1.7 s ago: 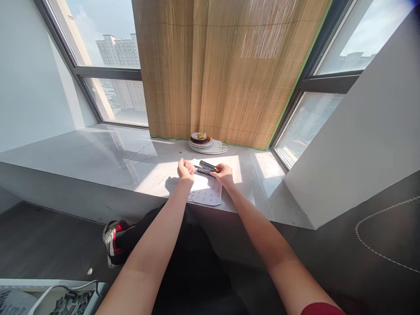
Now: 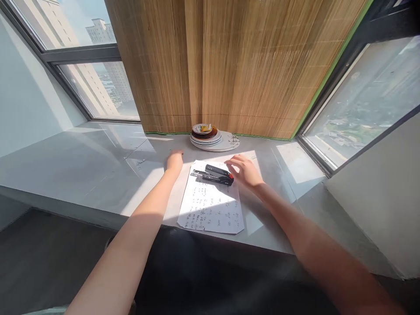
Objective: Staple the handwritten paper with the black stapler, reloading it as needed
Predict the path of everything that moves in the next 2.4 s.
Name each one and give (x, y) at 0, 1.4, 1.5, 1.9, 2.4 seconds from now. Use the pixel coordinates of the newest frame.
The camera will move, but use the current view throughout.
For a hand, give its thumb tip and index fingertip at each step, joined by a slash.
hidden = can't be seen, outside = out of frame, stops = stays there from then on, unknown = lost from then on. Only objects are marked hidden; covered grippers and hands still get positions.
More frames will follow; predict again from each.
black stapler: (217, 176) (221, 167) (221, 167) (225, 168) (221, 171)
left hand: (184, 152)/(182, 154) (208, 167)/(208, 165) (208, 167)/(208, 166) (205, 167)/(206, 164) (212, 173)/(213, 167)
right hand: (227, 164)/(223, 167) (222, 171)/(221, 168) (222, 171)/(222, 168) (224, 169)/(224, 167) (220, 173)/(219, 168)

